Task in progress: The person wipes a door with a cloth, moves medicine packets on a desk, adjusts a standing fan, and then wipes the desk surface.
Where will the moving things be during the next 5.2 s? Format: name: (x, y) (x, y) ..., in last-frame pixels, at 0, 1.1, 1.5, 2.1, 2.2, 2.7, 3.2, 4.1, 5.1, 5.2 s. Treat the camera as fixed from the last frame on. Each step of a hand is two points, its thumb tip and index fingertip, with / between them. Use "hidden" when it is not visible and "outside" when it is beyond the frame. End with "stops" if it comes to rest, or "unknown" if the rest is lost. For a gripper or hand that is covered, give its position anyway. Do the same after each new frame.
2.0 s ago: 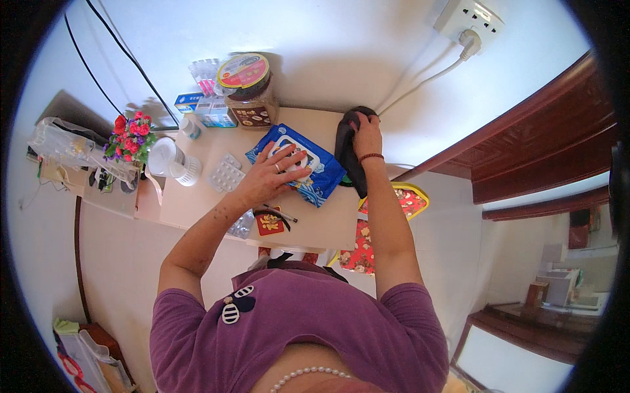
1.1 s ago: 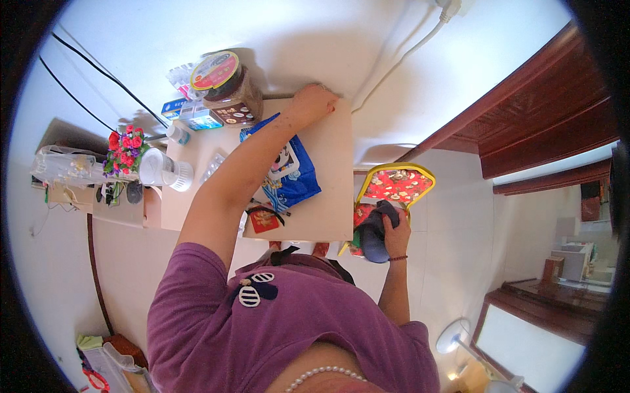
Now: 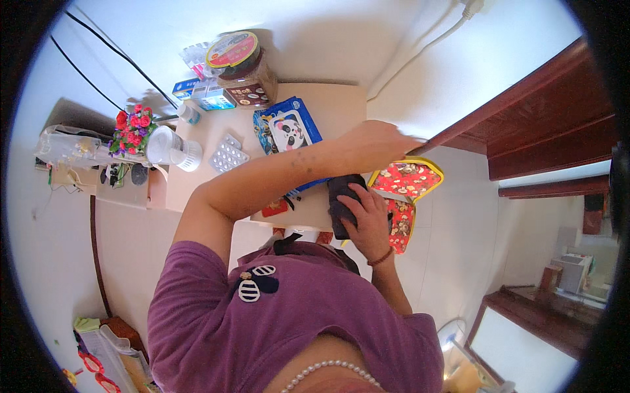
dark gray cleaning cloth: (345, 201) (351, 114) (361, 191) (360, 195) (358, 192) (350, 154) (356, 187) stops
blue panda wet wipes pack: (290, 138) (303, 138) (333, 121) (324, 91) stops
black pen: (283, 194) (283, 194) (283, 194) (283, 194) (283, 194) (283, 194) (298, 162) (296, 115) stops
red card with gold character: (275, 206) (275, 206) (275, 206) (275, 206) (275, 206) (275, 206) (275, 206) (296, 170) (300, 131) (300, 131)
black headband: (286, 200) (286, 200) (286, 200) (286, 200) (286, 200) (286, 200) (286, 200) (305, 166) (295, 119) (295, 119)
small silver blister pack: (245, 205) (245, 205) (245, 205) (245, 205) (245, 205) (245, 205) (245, 205) (245, 205) (245, 205) (250, 190)
left hand: (395, 163)/(411, 150) (286, 162)/(308, 139) (314, 138)/(330, 117) (333, 109)/(326, 87) (333, 108)/(327, 85) (274, 182)/(281, 157) (282, 159)/(286, 153) (297, 173)/(304, 160) (253, 202)/(258, 185) (255, 217)/(262, 204)
right hand: (347, 219)/(347, 198) (353, 130)/(355, 115) (361, 201)/(367, 184) (356, 208)/(363, 190) (353, 202)/(358, 184) (322, 141)/(323, 121) (350, 188)/(360, 173) stops

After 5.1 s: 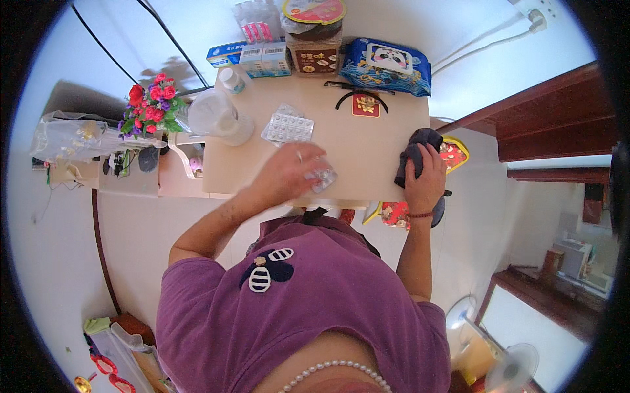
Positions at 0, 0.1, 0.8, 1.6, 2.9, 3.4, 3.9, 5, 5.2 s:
dark gray cleaning cloth: (416, 157) (417, 158) (418, 144) (338, 171) (261, 150) (256, 104) (254, 164) (418, 175) (420, 168)
small silver blister pack: (321, 177) (319, 164) (316, 123) (325, 105) (327, 95) stops
stack of silver pill blister packs: (288, 127) (288, 127) (283, 123) (282, 100) (290, 89) stops
translucent plastic cup: (219, 118) (219, 118) (219, 118) (219, 118) (169, 156) (167, 172) (165, 164) (415, 91) (420, 91)
left hand: (317, 178)/(325, 160) (316, 195)/(327, 180) (317, 155)/(322, 129) (324, 115)/(329, 80) (198, 162)/(184, 151) (196, 178)/(183, 166) (198, 168)/(181, 155) (416, 120)/(395, 81) (415, 120)/(386, 74)
right hand: (412, 161)/(422, 147) (413, 161)/(423, 147) (393, 138)/(411, 118) (295, 180)/(289, 157) (231, 164)/(225, 138) (222, 107)/(225, 85) (218, 187)/(212, 165) (410, 176)/(424, 164) (407, 168)/(420, 152)

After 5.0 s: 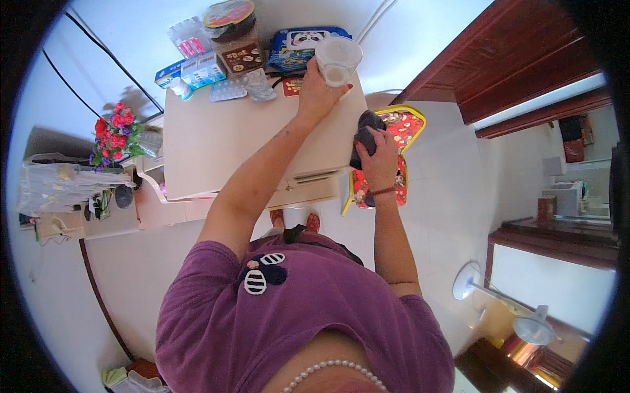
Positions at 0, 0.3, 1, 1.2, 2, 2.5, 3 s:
dark gray cleaning cloth: (366, 140) (367, 133) (354, 131) (348, 139) (221, 170) (345, 139) (371, 146)
left hand: (348, 88)/(320, 59) (347, 88)/(309, 55) (169, 159)/(151, 152) (169, 159)/(154, 155) (154, 159)/(146, 153) (168, 161)/(160, 151) (185, 142)/(162, 145)
right hand: (359, 143)/(369, 127) (353, 136)/(361, 118) (346, 141)/(350, 121) (326, 148)/(330, 125) (196, 196)/(184, 184) (334, 151)/(340, 130) (372, 132)/(378, 118)

